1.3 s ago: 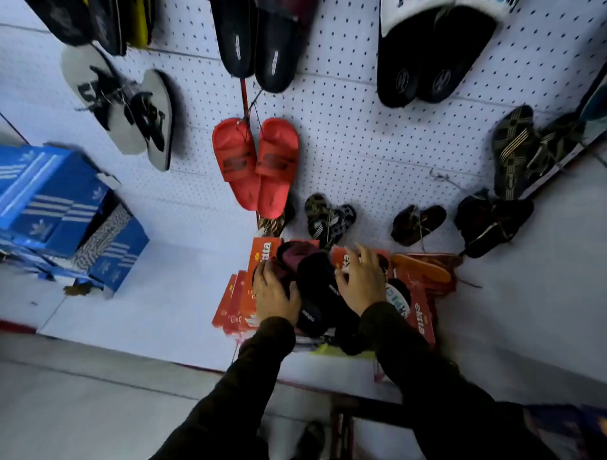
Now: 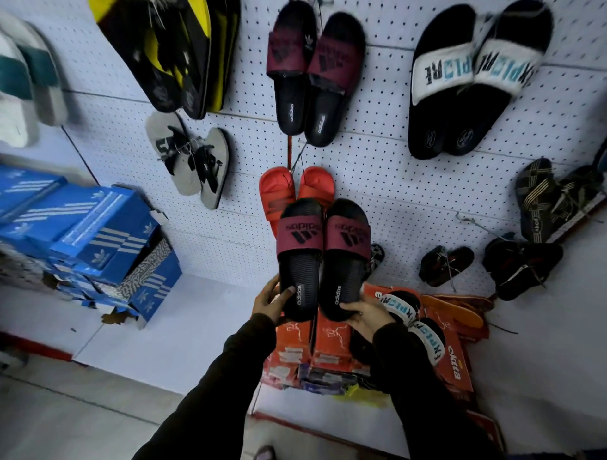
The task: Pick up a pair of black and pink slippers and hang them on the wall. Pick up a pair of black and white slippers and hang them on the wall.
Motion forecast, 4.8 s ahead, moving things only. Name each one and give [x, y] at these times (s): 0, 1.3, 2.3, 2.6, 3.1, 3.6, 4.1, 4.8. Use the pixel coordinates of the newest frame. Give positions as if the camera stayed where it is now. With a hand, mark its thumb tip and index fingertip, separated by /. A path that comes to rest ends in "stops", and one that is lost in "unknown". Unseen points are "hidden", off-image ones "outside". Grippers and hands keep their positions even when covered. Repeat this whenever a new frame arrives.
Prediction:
black and pink Adidas slippers pair: [322, 257] [301, 36] [304, 88] stops
black and white Explore slippers pair: [406, 327] [406, 327] hidden hidden [402, 330] [407, 333] [436, 281] [505, 137]
left hand: [295, 287]/[286, 274] [261, 81]/[250, 62] [275, 140]/[265, 128] [297, 210]/[286, 202] [359, 311]/[349, 303] [371, 342]/[364, 343] [389, 310]/[385, 303] [423, 193]/[413, 185]
right hand: [339, 309]/[338, 291] [327, 119]/[337, 97] [318, 164]/[328, 157] [351, 229]/[359, 224] [411, 356]/[421, 364] [403, 383]/[405, 376] [433, 336]/[450, 324] [501, 213]/[525, 191]

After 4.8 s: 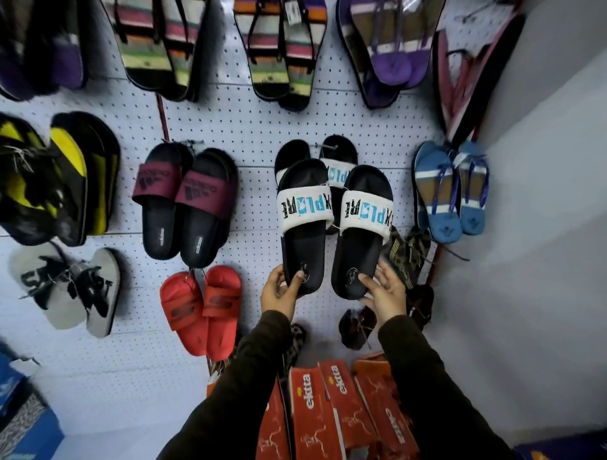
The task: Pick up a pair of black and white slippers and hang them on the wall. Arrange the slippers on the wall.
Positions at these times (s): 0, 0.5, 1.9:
black and white Explore slippers pair: [334, 228] [334, 184] [315, 181]
left hand: [302, 275]/[294, 269] [304, 227]/[295, 226] [287, 208]/[274, 183]
right hand: [361, 278]/[373, 257] [361, 231]/[369, 213] [325, 198]/[337, 174]

